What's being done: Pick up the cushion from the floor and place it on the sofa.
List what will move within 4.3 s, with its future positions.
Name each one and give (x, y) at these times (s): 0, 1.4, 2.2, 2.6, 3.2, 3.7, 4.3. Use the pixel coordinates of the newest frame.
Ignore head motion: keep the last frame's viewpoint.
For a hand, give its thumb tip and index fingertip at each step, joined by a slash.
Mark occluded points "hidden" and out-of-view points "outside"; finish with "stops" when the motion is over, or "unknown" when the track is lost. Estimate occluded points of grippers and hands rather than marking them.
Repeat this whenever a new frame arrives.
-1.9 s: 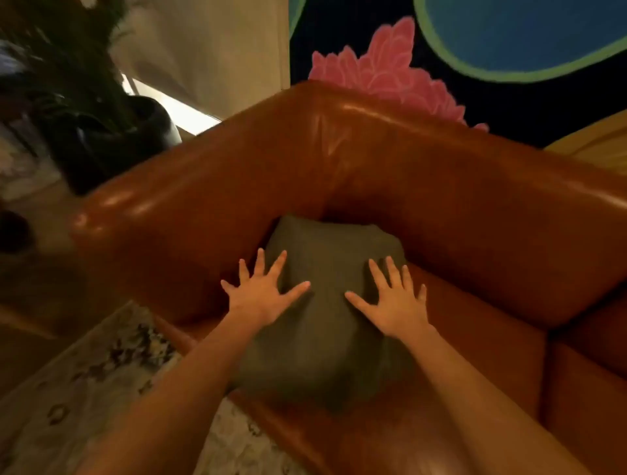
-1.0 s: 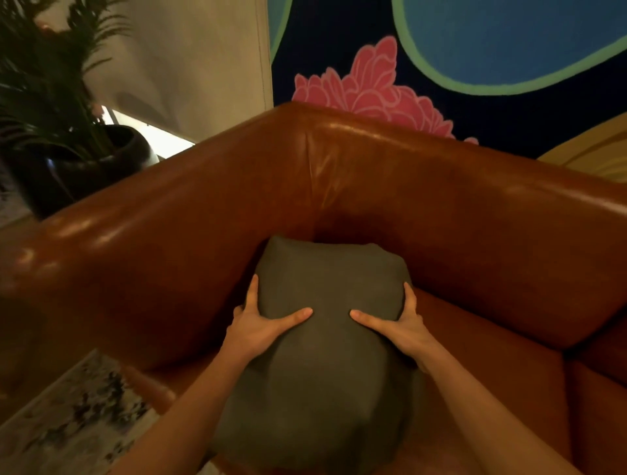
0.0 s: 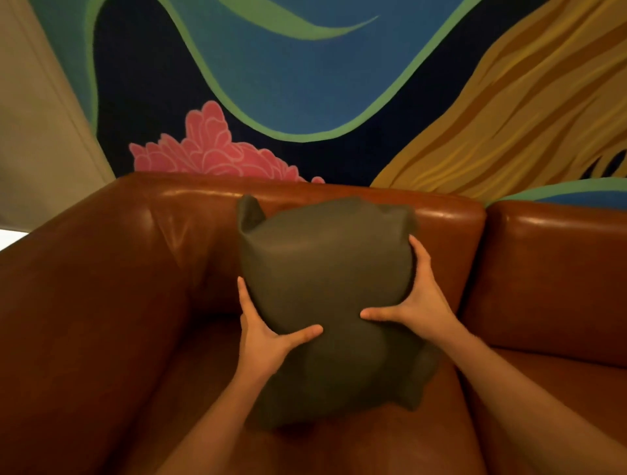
gray-green square cushion: (333, 309) (333, 320) (318, 330) stops
left hand: (326, 334)/(240, 271) (302, 320)/(296, 250) (340, 315)/(330, 246) outside unknown
right hand: (360, 315)/(407, 231) (359, 337)/(380, 256) (370, 324)/(399, 256) outside unknown

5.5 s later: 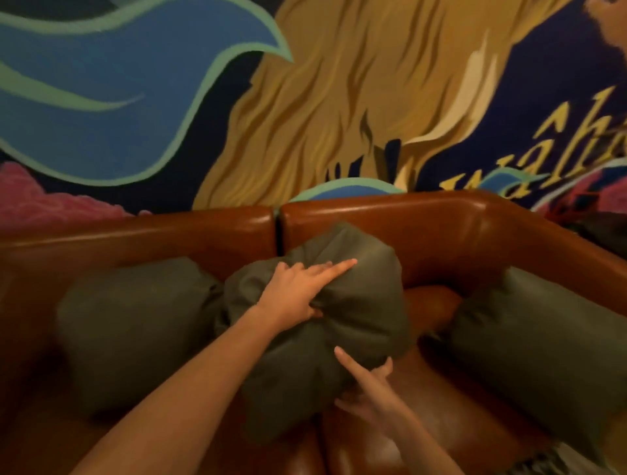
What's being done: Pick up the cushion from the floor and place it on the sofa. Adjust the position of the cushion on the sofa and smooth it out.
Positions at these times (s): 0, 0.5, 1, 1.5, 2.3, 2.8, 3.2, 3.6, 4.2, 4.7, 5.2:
gray-green square cushion: (315, 328) (304, 319) (304, 324) (295, 324) (253, 338) stops
gray-green square cushion: (544, 357) (544, 357) (544, 357) (544, 357) (544, 357) (528, 353) (527, 356) (504, 319) (443, 276) (423, 287) (427, 282)
left hand: (326, 306)/(353, 251) (307, 282)/(329, 253) (301, 296)/(319, 258) (331, 289)/(329, 255) (542, 339)/(524, 289) (538, 332)/(526, 271) (533, 331)/(522, 273) (511, 299)/(486, 246) (444, 264)/(406, 225) (421, 269)/(389, 244) (444, 245)/(414, 228)
right hand: (330, 357)/(382, 349) (308, 312)/(352, 314) (304, 314)/(346, 317) (331, 298)/(358, 283) (598, 370)/outside (604, 374)/outside (593, 370)/outside (564, 329)/(585, 284) (489, 271)/(481, 229) (454, 279)/(443, 244) (453, 255)/(453, 233)

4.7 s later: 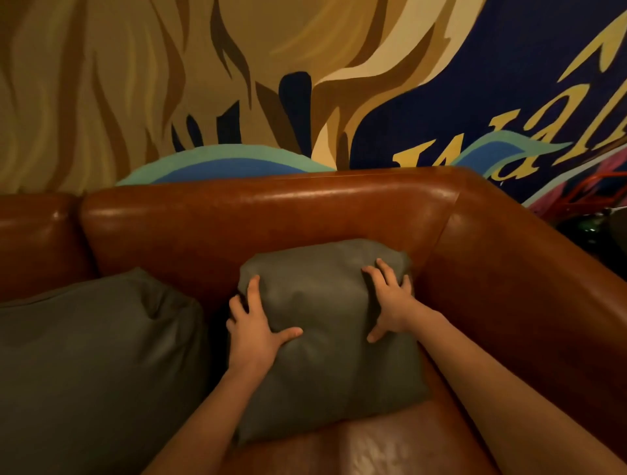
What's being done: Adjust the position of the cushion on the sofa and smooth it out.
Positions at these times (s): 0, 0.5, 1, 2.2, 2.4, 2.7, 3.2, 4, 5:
gray-green square cushion: (325, 338) (327, 336) (327, 336) (311, 339) (310, 339) (305, 345) (306, 338) (306, 335) (305, 331)
left hand: (302, 327)/(255, 274) (340, 291)/(301, 247) (393, 291)/(351, 250) (419, 294)/(377, 243) (420, 294)/(377, 238) (412, 288)/(372, 236) (401, 285)/(361, 239) (401, 279)/(360, 238) (402, 242)/(380, 222)
right hand: (366, 340)/(364, 267) (360, 306)/(377, 254) (390, 296)/(395, 263) (386, 260)/(389, 271) (390, 266)/(381, 273) (400, 276)/(389, 277) (413, 255)/(411, 266) (399, 250)/(395, 250) (396, 234)/(390, 236)

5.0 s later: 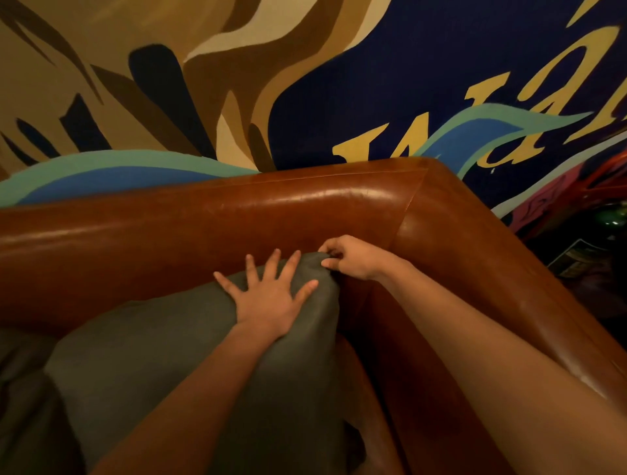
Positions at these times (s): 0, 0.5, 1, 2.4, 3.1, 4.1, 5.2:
gray-green square cushion: (206, 382) (209, 380) (206, 381) (206, 368) (204, 382) (176, 406) (165, 402)
left hand: (315, 278)/(296, 246) (302, 273)/(293, 266) (291, 265)/(287, 262) (333, 463)/(349, 386) (303, 443)/(306, 365) (99, 337)/(121, 322) (39, 308)/(64, 318)
right hand: (319, 260)/(315, 260) (334, 269)/(332, 263) (330, 258)/(330, 255) (359, 458)/(360, 451) (356, 458)/(372, 398) (79, 408)/(113, 306) (78, 413)/(118, 313)

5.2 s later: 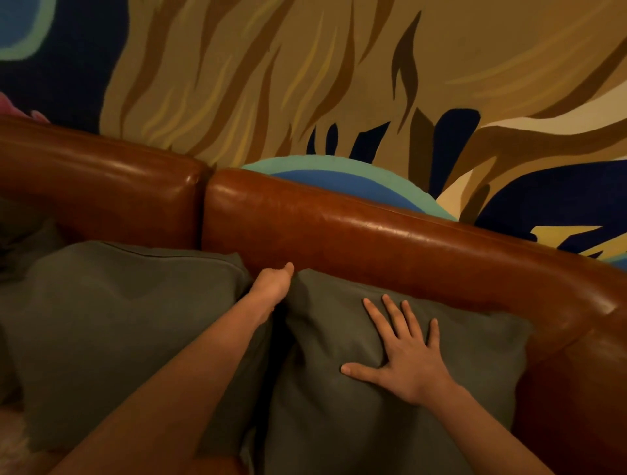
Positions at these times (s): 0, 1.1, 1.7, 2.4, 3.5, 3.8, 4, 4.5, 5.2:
gray-green square cushion: (390, 390) (397, 389) (399, 388) (388, 394) (401, 383) (399, 376) (403, 385) (410, 391) (401, 399)
left hand: (290, 264)/(286, 277) (309, 296)/(304, 290) (301, 258)/(297, 267) (300, 263)/(287, 260) (254, 463)/(247, 455) (248, 445)/(239, 446) outside outside/(251, 472) (258, 364)/(248, 341)
right hand: (346, 367)/(369, 297) (356, 369)/(381, 300) (357, 369)/(382, 299) (366, 359)/(383, 296) outside/(299, 429) outside/(303, 421) outside/(312, 424) outside/(316, 425) (301, 435)/(291, 367)

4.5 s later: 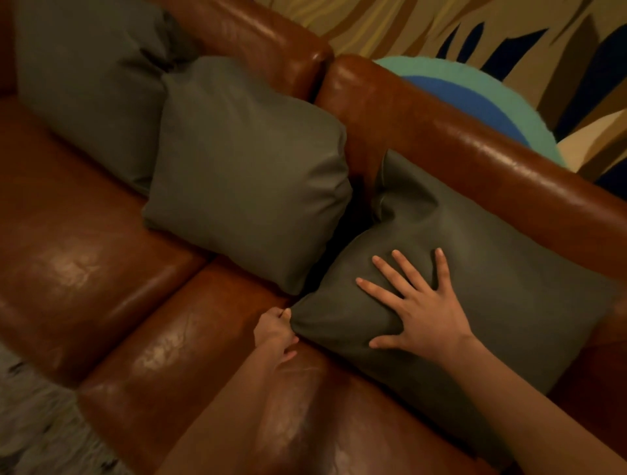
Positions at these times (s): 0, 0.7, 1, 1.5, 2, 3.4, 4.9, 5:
gray-green square cushion: (247, 171) (247, 171) (247, 171) (245, 167) (241, 171) (239, 162) (244, 151) (245, 155)
left hand: (285, 309)/(290, 312) (356, 171)/(347, 162) (342, 115)/(332, 94) (346, 133)/(344, 118) (329, 127)/(333, 121) (306, 121)/(315, 110) (326, 99)/(333, 101) (331, 104)/(336, 105)
right hand: (369, 343)/(364, 285) (375, 238)/(381, 188) (358, 174)/(361, 160) (348, 158)/(340, 171) (337, 180)/(341, 184) (379, 159)/(370, 156) (394, 129)/(389, 128) (395, 135)/(389, 131)

